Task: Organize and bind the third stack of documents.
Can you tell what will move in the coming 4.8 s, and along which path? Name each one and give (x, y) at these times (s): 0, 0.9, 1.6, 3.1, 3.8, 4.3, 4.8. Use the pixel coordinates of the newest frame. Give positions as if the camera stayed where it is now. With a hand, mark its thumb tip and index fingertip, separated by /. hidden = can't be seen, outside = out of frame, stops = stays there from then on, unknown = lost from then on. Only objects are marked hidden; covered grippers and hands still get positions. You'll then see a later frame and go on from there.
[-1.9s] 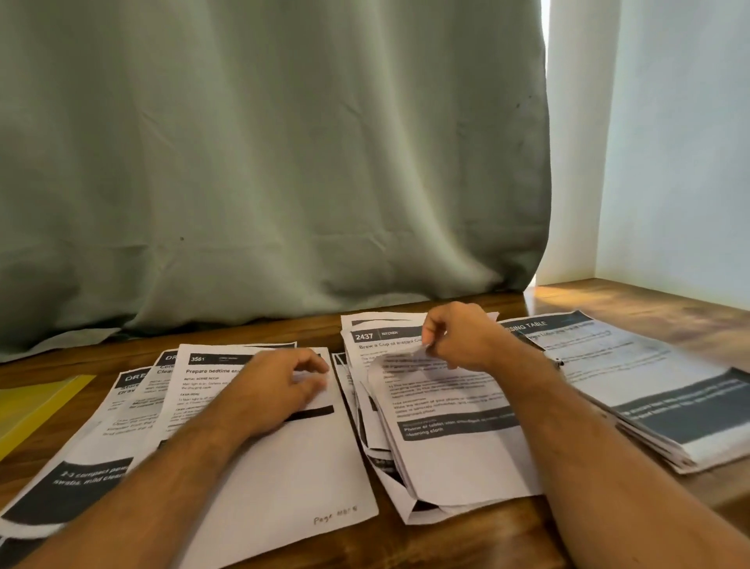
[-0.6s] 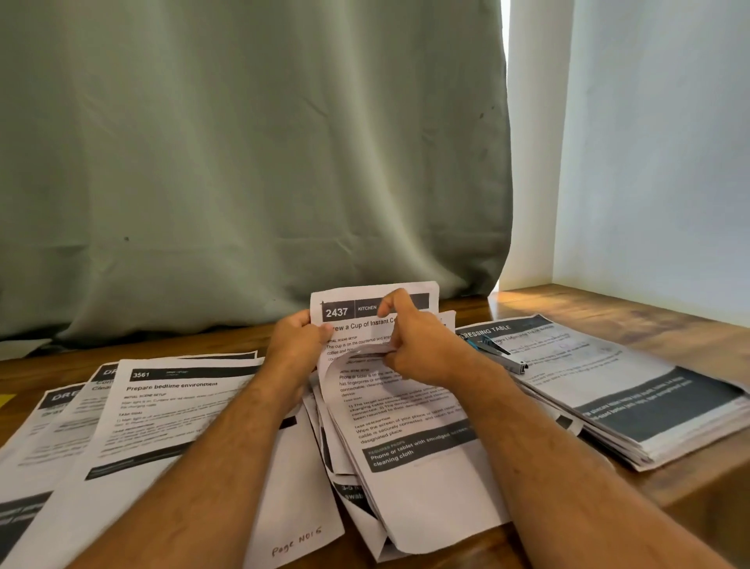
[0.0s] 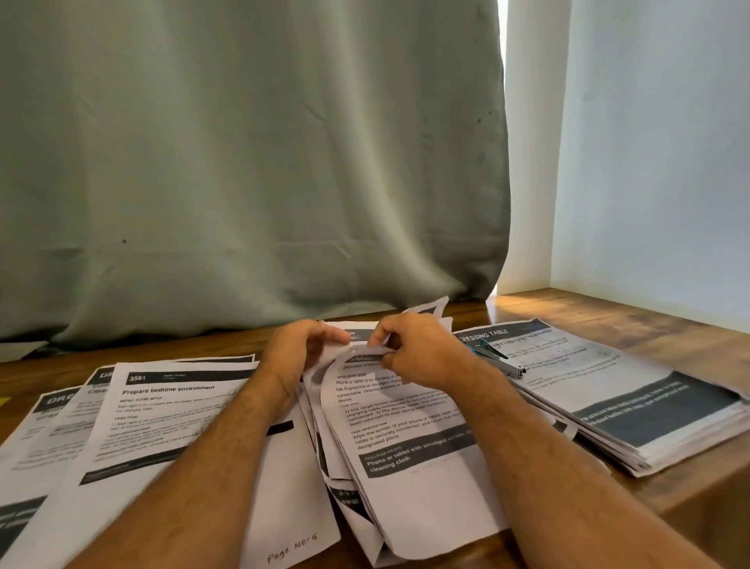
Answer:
Screen Cleaning Check document packet: (412, 446) (414, 442) (406, 429) (409, 345) (276, 430) (253, 426) (233, 456)
Retrieve Medication sheet 3565: hidden (356, 321) (365, 309) (245, 206) (166, 471) (152, 465) (188, 346)
left hand: (327, 333)/(342, 338) (309, 323)/(321, 318) (338, 310)/(339, 305) (123, 51)/(140, 64) (158, 374)/(176, 352) (140, 327)/(156, 342) (89, 322)/(110, 328)
right hand: (382, 360)/(371, 347) (378, 359)/(366, 342) (368, 348)/(350, 296) (374, 201)/(359, 182) (229, 297)/(214, 291) (207, 302)/(210, 304) (160, 368)/(166, 367)

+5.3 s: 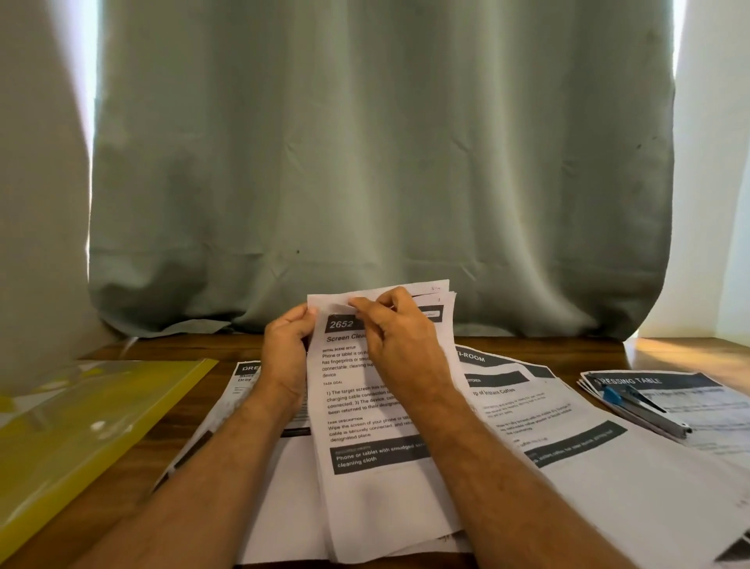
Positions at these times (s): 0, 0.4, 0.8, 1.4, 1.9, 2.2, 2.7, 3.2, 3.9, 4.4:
Screen Cleaning Check document packet: (387, 422) (392, 422) (378, 434) (392, 469) (391, 459) (390, 456) (369, 422) (355, 389) (352, 348) (354, 306)
Prepare Bedtime Environment sheet 3561: (287, 463) (287, 463) (287, 463) (290, 453) (302, 395) (295, 393) hidden hidden hidden hidden
left hand: (312, 311)/(335, 312) (331, 296)/(349, 312) (329, 312)/(342, 316) (318, 378)/(296, 349) (272, 323)/(277, 325) (265, 317)/(277, 323) (320, 301)/(328, 300) (280, 293)/(283, 295) (310, 335)/(311, 326) (315, 300)/(303, 283)
right hand: (356, 314)/(354, 294) (363, 298)/(361, 274) (355, 316)/(351, 292) (372, 389)/(360, 384) (376, 356)/(363, 362) (366, 346)/(354, 347) (358, 296)/(364, 257) (386, 311)/(426, 261) (397, 333)/(394, 324) (393, 301)/(399, 293)

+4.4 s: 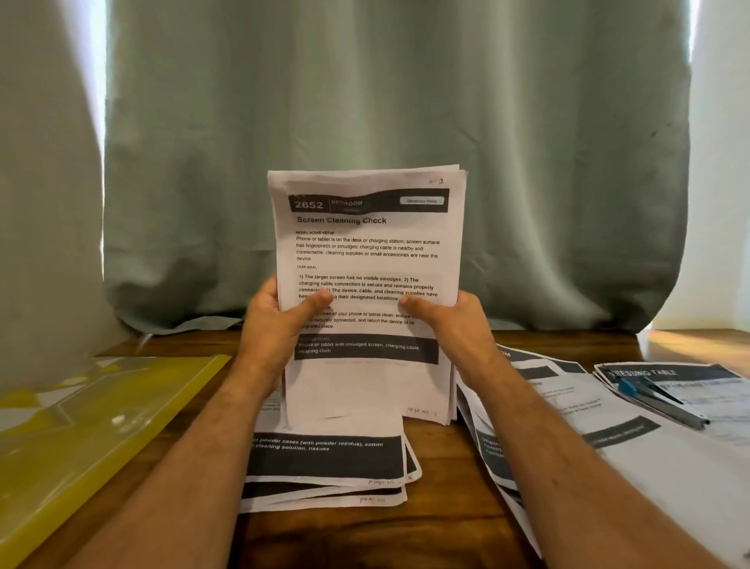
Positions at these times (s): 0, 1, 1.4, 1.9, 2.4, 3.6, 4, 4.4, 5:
Screen Cleaning Check document packet: (367, 299) (381, 385) (407, 390) (601, 404) (584, 429) (561, 424) (559, 419) (561, 419) (569, 414)
Instant Coffee sheet 2437: (604, 436) (604, 436) (604, 436) (604, 436) (483, 405) (514, 320) (503, 306) (520, 300) hidden
left hand: (328, 293)/(316, 278) (332, 355)/(339, 343) (360, 338)/(366, 320) (490, 357)/(477, 353) (475, 366)/(466, 360) (449, 295)/(473, 297) (454, 294)/(479, 299) (452, 290)/(475, 295) (537, 325)/(524, 309)
right hand: (405, 293)/(411, 286) (425, 307)/(438, 267) (363, 261)/(364, 270) (529, 254)/(527, 267) (563, 341)/(564, 337) (531, 334)/(543, 328) (535, 314)/(532, 290) (537, 318)/(542, 312) (546, 304)/(550, 287)

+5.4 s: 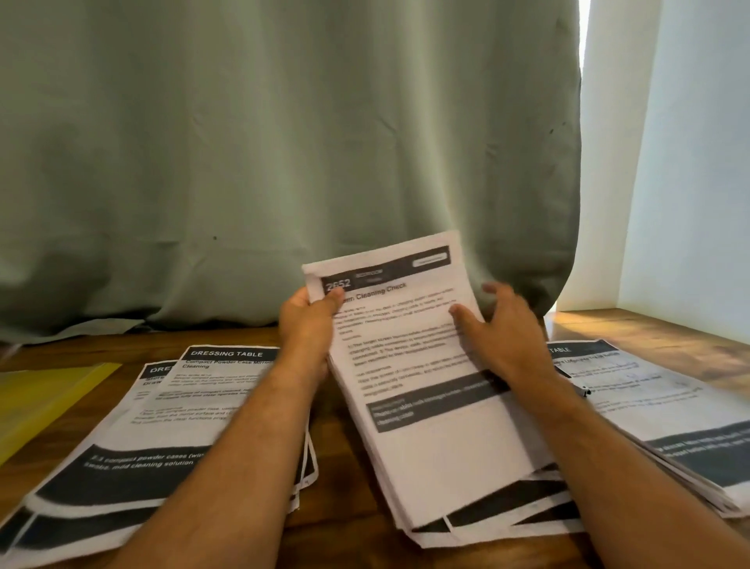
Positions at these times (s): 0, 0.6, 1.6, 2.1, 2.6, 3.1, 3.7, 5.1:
Screen Cleaning Check document packet: (422, 375) (356, 410) (288, 325) (279, 256) (286, 282) (284, 284) (323, 367) (423, 457)
blue and silver stapler: (571, 382) (571, 382) (571, 382) (571, 382) (571, 382) (571, 382) (571, 382) (517, 353)
left hand: (343, 295)/(344, 289) (287, 346)/(290, 349) (246, 311)/(247, 301) (237, 266)/(231, 251) (247, 286)/(243, 279) (235, 281)/(242, 280) (271, 351)/(286, 363) (354, 334)/(363, 334)
right hand: (454, 308)/(478, 289) (400, 390)/(385, 359) (330, 315)/(329, 303) (327, 282)/(328, 269) (326, 285)/(332, 273) (323, 291)/(327, 281) (378, 304)/(375, 312) (508, 347)/(521, 356)

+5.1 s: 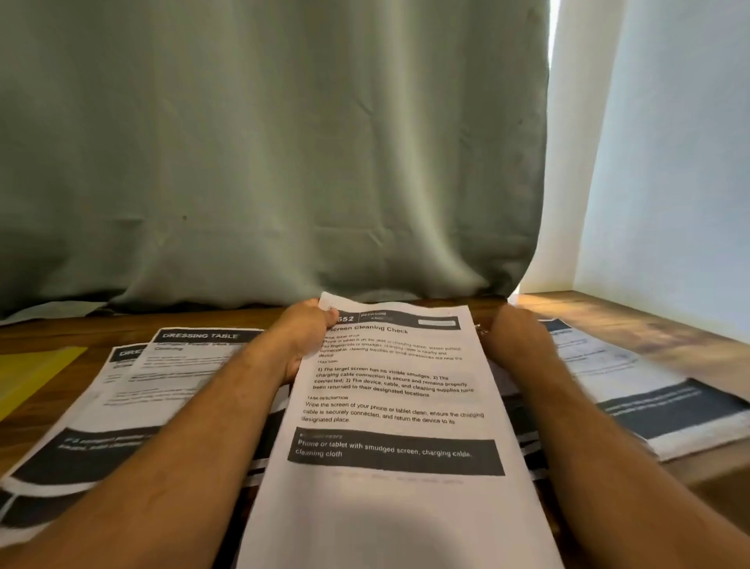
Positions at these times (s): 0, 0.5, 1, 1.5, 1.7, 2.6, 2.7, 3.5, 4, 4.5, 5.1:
Screen Cleaning Check document packet: (398, 428) (404, 453) (387, 434) (343, 446) (341, 445) (340, 443) (339, 442) (336, 442) (335, 445) (336, 441) (340, 437)
blue and silver stapler: (484, 332) (500, 350) (416, 273) (297, 298) (313, 309) (306, 311) (307, 310) (300, 305) (302, 305) (306, 305) (381, 306)
left hand: (333, 316)/(341, 316) (343, 330)/(352, 332) (310, 303)/(321, 310) (277, 322)/(290, 323) (276, 320)/(289, 321) (274, 307)/(292, 316) (274, 306)/(291, 314) (286, 306)/(281, 301) (286, 301)/(270, 289) (293, 305)/(282, 303) (268, 304)/(271, 312)
right hand: (477, 327)/(488, 335) (494, 354)/(514, 344) (413, 282)/(399, 263) (308, 297)/(293, 282) (315, 323)/(297, 290) (284, 328)/(295, 288) (285, 323)/(297, 290) (278, 319)/(284, 276) (282, 316)/(286, 278) (294, 308)/(293, 289) (387, 311)/(383, 305)

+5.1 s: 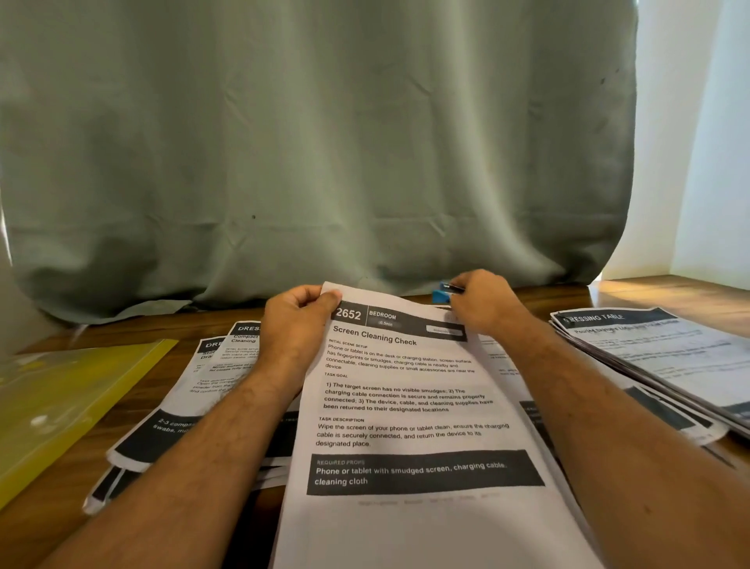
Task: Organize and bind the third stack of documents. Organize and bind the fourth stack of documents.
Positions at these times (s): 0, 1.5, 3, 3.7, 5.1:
Screen Cleaning Check document packet: (416, 432) (391, 381) (744, 368) (706, 368) (706, 368)
blue and silver stapler: (449, 294) hidden (473, 339) (453, 337) (521, 336)
Multi-Room document stack: (539, 399) (539, 399) (539, 399) (539, 399) (488, 393)
left hand: (335, 295)/(339, 302) (305, 300)/(314, 310) (587, 308)/(624, 328) (422, 333)/(411, 337) (385, 327)/(378, 319)
right hand: (455, 300)/(449, 294) (421, 336)/(408, 334) (729, 359)/(720, 332) (451, 350)/(469, 345) (520, 334)/(542, 333)

